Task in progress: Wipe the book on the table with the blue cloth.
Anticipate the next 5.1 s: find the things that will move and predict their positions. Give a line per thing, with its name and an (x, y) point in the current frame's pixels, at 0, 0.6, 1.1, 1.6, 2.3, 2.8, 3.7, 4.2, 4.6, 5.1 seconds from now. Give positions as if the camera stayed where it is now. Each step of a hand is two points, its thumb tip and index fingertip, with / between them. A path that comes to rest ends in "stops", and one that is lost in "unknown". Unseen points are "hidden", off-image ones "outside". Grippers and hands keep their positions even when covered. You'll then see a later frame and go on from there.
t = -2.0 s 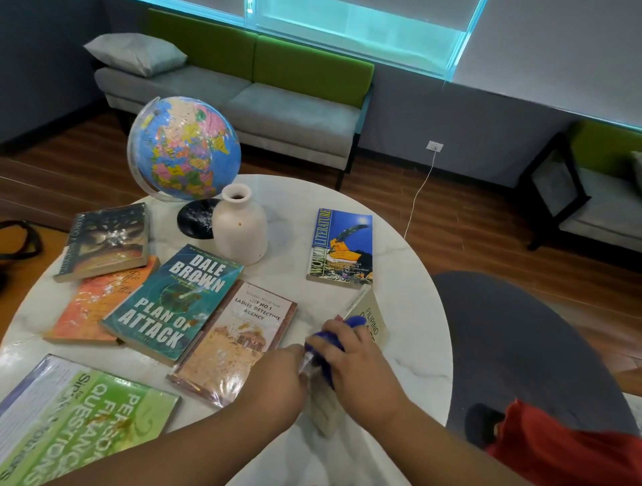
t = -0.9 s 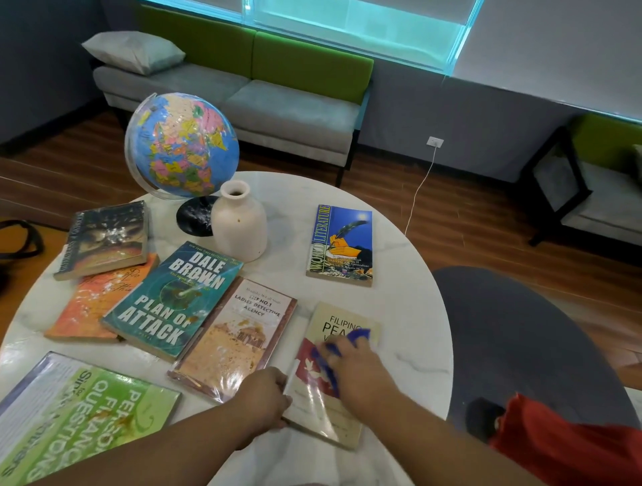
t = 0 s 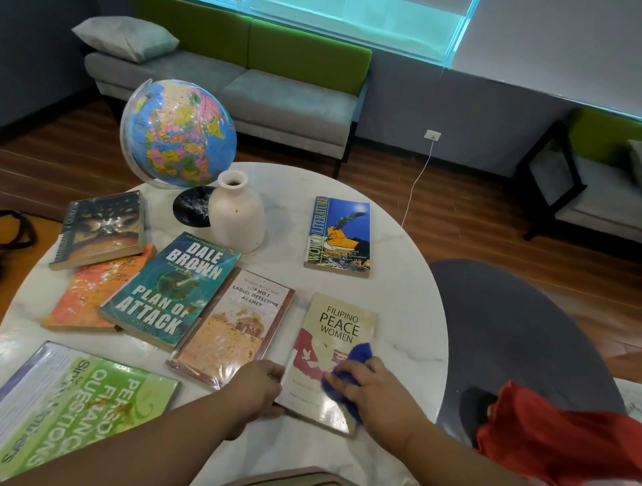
blue cloth: (348, 377) (393, 365) (367, 385) (371, 294) (362, 288) (358, 292) (345, 325) (295, 372) (289, 394) (344, 378)
Filipino Peace Women book: (327, 363) (325, 359) (324, 294) (338, 242) (339, 232) stops
The No. 1 Ladies' Detective Agency book: (233, 329) (233, 329) (233, 329) (233, 329) (233, 329) (233, 329) (233, 329) (236, 332) (244, 335) (278, 351)
left hand: (283, 397)/(290, 380) (279, 387)/(285, 369) (282, 329)/(289, 313) (305, 273)/(316, 265) (312, 255)/(318, 249) (318, 255)/(321, 250) (236, 270)/(245, 256) (171, 342)/(181, 328) (191, 361)/(191, 334) (237, 378)/(239, 332)
right hand: (345, 424)/(323, 386) (392, 341)/(378, 340) (345, 343)/(339, 338) (362, 267)/(360, 262) (358, 260)/(363, 251) (360, 263)/(367, 251) (338, 288)/(335, 308) (284, 352)/(283, 355) (277, 372)/(270, 362) (337, 357)/(333, 331)

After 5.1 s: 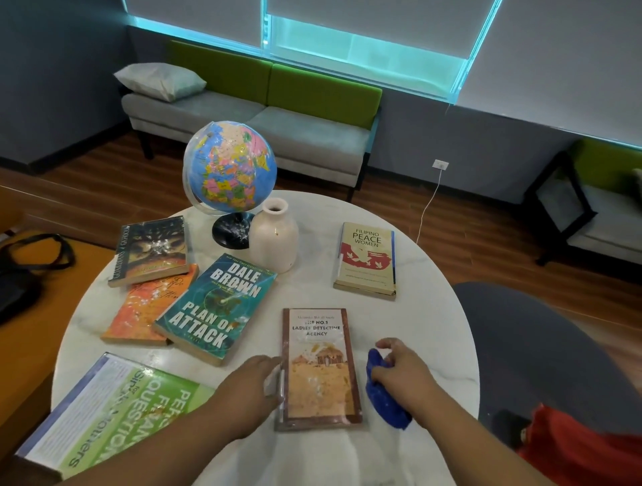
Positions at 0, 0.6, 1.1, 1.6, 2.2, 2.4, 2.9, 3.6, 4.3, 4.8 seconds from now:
blue cloth: (383, 393) (348, 399) (335, 403) (339, 391) (342, 373) (347, 373) (332, 377) (348, 367) (353, 361) (340, 338)
left hand: (283, 390)/(282, 347) (289, 403)/(292, 338) (287, 402)/(293, 341) (288, 405)/(294, 344) (286, 406)/(292, 343) (286, 405)/(293, 342) (285, 397)/(292, 347) (285, 396)/(292, 346) stops
right hand: (376, 372)/(371, 347) (339, 383)/(344, 389) (334, 385)/(335, 390) (337, 372)/(335, 377) (339, 353)/(335, 357) (346, 356)/(338, 358) (334, 357)/(328, 355) (339, 347)/(341, 354) (344, 344)/(345, 347) (335, 319)/(339, 322)

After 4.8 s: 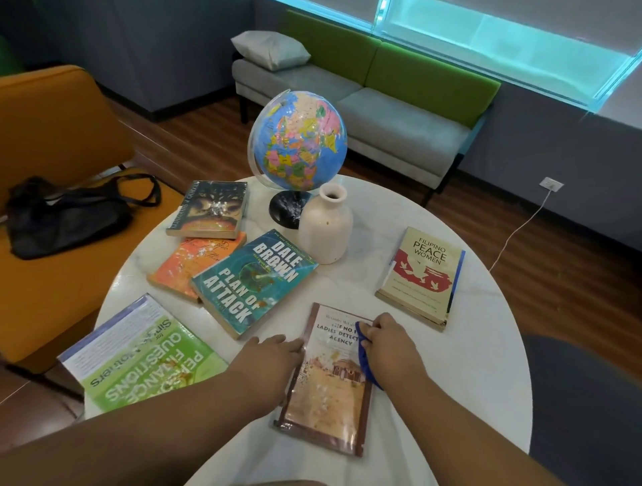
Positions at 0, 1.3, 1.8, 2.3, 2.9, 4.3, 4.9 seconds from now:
blue cloth: (364, 355) (349, 343) (344, 347) (342, 337) (351, 374) (348, 378) (364, 368)
right hand: (365, 332)/(368, 337) (351, 333)/(334, 318) (330, 338)/(331, 331) (326, 343)/(326, 326) (349, 345)/(351, 345) (348, 360)/(337, 348) (345, 357)/(359, 360)

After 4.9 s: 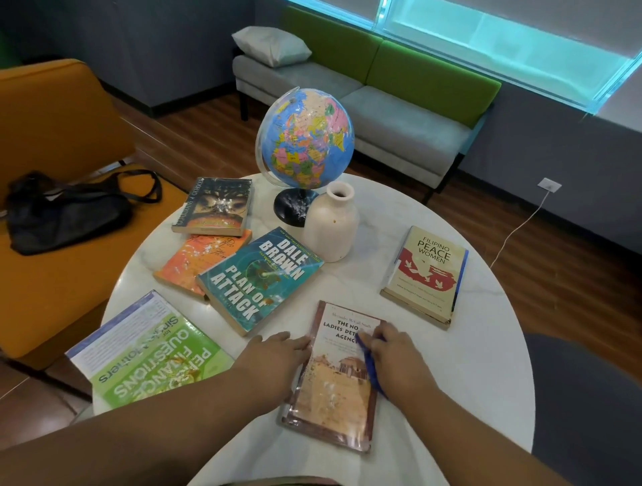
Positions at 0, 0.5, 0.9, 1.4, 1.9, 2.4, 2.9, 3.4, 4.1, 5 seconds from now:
blue cloth: (370, 365) (350, 339) (333, 331) (324, 355) (331, 337) (339, 375) (340, 404) (343, 413) (360, 415) (346, 439)
left hand: (292, 393)/(318, 340) (292, 394)/(316, 341) (294, 392)/(314, 341) (295, 393)/(302, 339) (295, 393)/(308, 338) stops
right hand: (351, 353)/(365, 357) (347, 323)/(342, 313) (322, 337)/(312, 322) (317, 346)/(301, 328) (329, 330)/(311, 315) (342, 362)/(326, 344) (334, 375)/(340, 382) (336, 380)/(340, 387) (349, 397)/(358, 396) (340, 417)/(323, 399)

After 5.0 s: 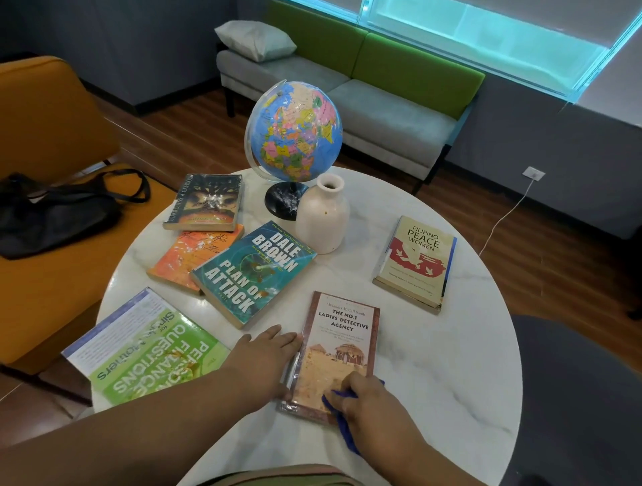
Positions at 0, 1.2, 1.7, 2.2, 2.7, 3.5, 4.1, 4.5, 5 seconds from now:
blue cloth: (344, 421) (337, 415) (336, 402) (332, 397) (337, 365) (320, 352) (326, 368) (325, 374) (315, 374)
left hand: (291, 387)/(305, 328) (291, 386)/(305, 328) (292, 387)/(304, 327) (292, 387)/(304, 328) (292, 388)/(303, 331) (289, 390)/(296, 337) (290, 390)/(296, 337) (287, 399)/(295, 339) (286, 401)/(294, 338)
right hand: (338, 401)/(320, 385) (329, 426)/(316, 405) (324, 390)/(317, 384) (332, 387)/(318, 354) (328, 346)/(321, 335) (315, 342)/(298, 321) (321, 367)/(298, 344) (317, 371)/(299, 348) (306, 387)/(286, 361)

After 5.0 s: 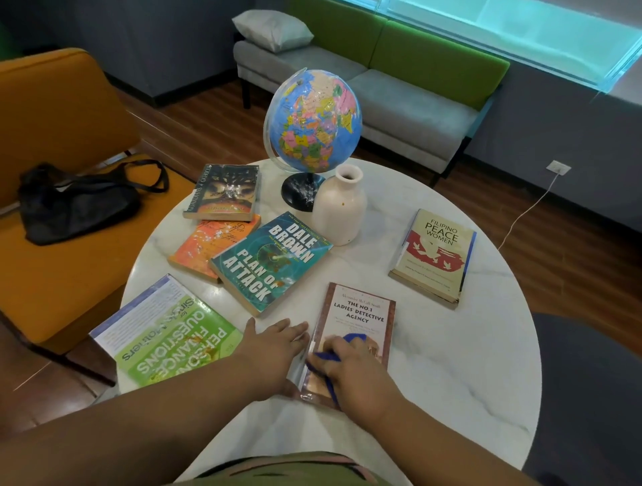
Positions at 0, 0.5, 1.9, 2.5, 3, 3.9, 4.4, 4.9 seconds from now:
blue cloth: (330, 364) (343, 389) (351, 325) (339, 330) (371, 358) (347, 329) (364, 320) (372, 324)
The No. 1 Ladies' Detective Agency book: (347, 349) (347, 349) (347, 349) (347, 349) (350, 350) (367, 333) (372, 339) (366, 337)
left hand: (301, 389)/(309, 328) (301, 390)/(310, 328) (305, 383)/(310, 316) (305, 381)/(302, 324) (310, 382)/(303, 354) (332, 336)/(338, 335) (330, 331)/(342, 326) (330, 335)/(339, 319)
right hand: (321, 376)/(301, 350) (334, 420)/(311, 405) (339, 344)/(323, 313) (321, 363)/(307, 329) (359, 355)/(355, 338) (346, 326)/(332, 308) (360, 316)/(348, 289) (369, 325)/(379, 285)

